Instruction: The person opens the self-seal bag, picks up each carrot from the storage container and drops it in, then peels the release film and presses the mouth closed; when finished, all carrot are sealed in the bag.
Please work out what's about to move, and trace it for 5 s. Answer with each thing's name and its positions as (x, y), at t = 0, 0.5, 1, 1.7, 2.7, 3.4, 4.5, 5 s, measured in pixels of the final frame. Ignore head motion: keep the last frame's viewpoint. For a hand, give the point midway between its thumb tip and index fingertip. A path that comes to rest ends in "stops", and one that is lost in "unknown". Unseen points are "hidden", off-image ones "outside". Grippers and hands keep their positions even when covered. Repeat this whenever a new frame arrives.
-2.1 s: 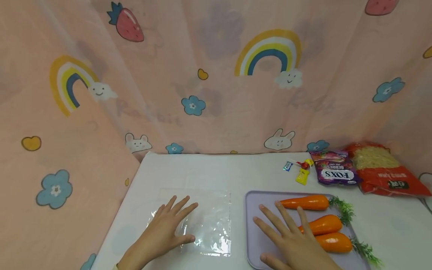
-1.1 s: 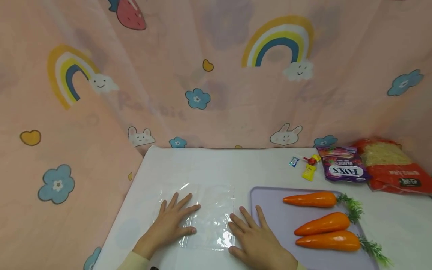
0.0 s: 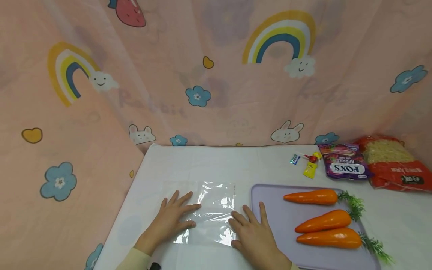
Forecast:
left hand: (199, 217) (199, 217) (198, 216) (198, 214) (219, 221) (215, 219) stops

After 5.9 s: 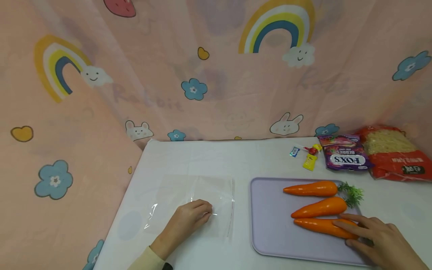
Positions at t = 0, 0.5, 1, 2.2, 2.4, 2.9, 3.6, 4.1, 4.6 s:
orange toy carrot: (327, 227) (325, 226) (293, 219) (237, 221) (225, 221) (213, 220) (208, 222) (202, 221) (203, 221)
right hand: (343, 236) (338, 237) (305, 224) (243, 224) (233, 224) (223, 221) (227, 225) (220, 223) (228, 231)

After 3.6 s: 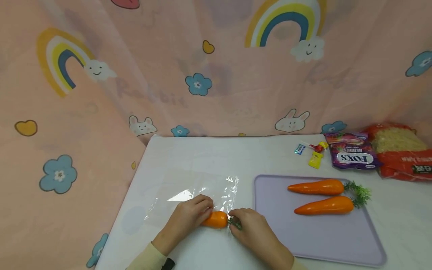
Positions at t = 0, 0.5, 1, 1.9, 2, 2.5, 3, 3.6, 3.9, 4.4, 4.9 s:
orange toy carrot: (211, 219) (205, 218) (206, 218) (201, 221) stops
orange toy carrot: (329, 205) (329, 205) (329, 205) (329, 205) (329, 205) (329, 205) (329, 209) (322, 214) (314, 213) (277, 211) (238, 209)
right hand: (231, 222) (224, 220) (231, 228) (286, 203) (309, 201) (345, 214) (345, 214) (336, 221) (327, 220) (291, 215) (248, 212)

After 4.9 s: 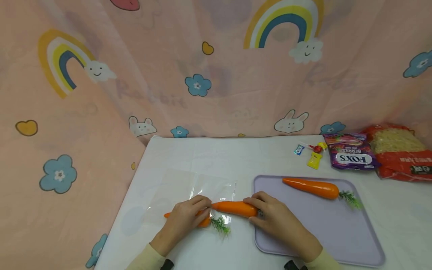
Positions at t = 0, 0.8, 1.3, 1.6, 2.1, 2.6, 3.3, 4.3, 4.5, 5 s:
orange toy carrot: (237, 208) (223, 210) (211, 208) (209, 206) (210, 205) (186, 197) (178, 196) stops
orange toy carrot: (315, 188) (315, 188) (315, 188) (315, 188) (315, 188) (315, 188) (311, 186) (296, 189) (292, 188) (247, 196)
right hand: (247, 212) (248, 215) (232, 212) (225, 210) (237, 208) (222, 204) (313, 185) (322, 191) (319, 189) (269, 196)

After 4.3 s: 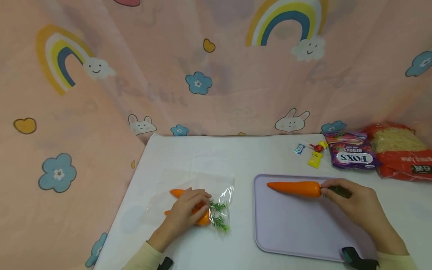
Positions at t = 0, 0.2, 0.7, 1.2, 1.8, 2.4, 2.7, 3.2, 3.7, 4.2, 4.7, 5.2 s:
clear self-seal plastic bag: (192, 201) (192, 201) (192, 200) (192, 201) (192, 201) (190, 201) (190, 201) (191, 202) (191, 202) (193, 202) (194, 201) (223, 192)
orange toy carrot: (200, 219) (200, 219) (200, 219) (200, 219) (200, 219) (200, 219) (200, 219) (200, 219) (200, 219) (200, 219) (200, 219) (237, 198)
orange toy carrot: (181, 194) (181, 194) (181, 194) (181, 194) (181, 194) (181, 194) (181, 194) (181, 194) (181, 194) (181, 194) (181, 194) (219, 201)
orange toy carrot: (298, 189) (294, 187) (248, 196) (213, 192) (204, 188) (192, 185) (189, 185) (189, 186) (189, 186) (189, 186) (195, 190) (201, 194)
left hand: (209, 208) (209, 208) (210, 206) (210, 207) (210, 207) (210, 207) (210, 207) (210, 207) (210, 206) (219, 175) (217, 177) (199, 168)
right hand: (324, 190) (320, 188) (271, 195) (230, 197) (237, 197) (222, 194) (222, 195) (235, 194) (235, 199) (239, 225) (250, 239) (253, 205)

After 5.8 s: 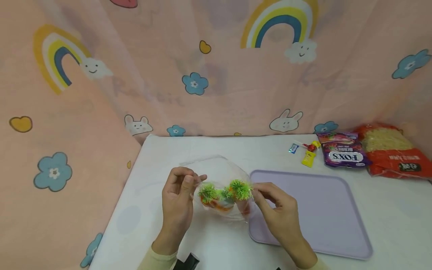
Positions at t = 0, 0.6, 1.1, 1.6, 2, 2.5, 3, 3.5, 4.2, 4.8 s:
clear self-seal plastic bag: (219, 189) (227, 189) (228, 188) (224, 189) (220, 187) (223, 186) (216, 189) (218, 192) (228, 193) (233, 193)
orange toy carrot: (242, 204) (241, 186) (243, 191) (240, 198) (237, 198) (239, 197) (230, 203) (217, 211) (228, 212) (229, 213)
orange toy carrot: (224, 204) (236, 206) (226, 202) (221, 204) (218, 199) (220, 198) (212, 204) (203, 209) (218, 205) (220, 205)
orange toy carrot: (209, 204) (212, 204) (209, 206) (201, 208) (199, 204) (203, 202) (195, 208) (189, 207) hidden hidden
left hand: (194, 176) (202, 185) (194, 198) (187, 195) (182, 190) (186, 179) (186, 172) (203, 164) (235, 162) (239, 164)
right hand: (253, 192) (254, 183) (262, 182) (266, 180) (266, 174) (265, 170) (260, 171) (267, 171) (239, 161) (241, 159)

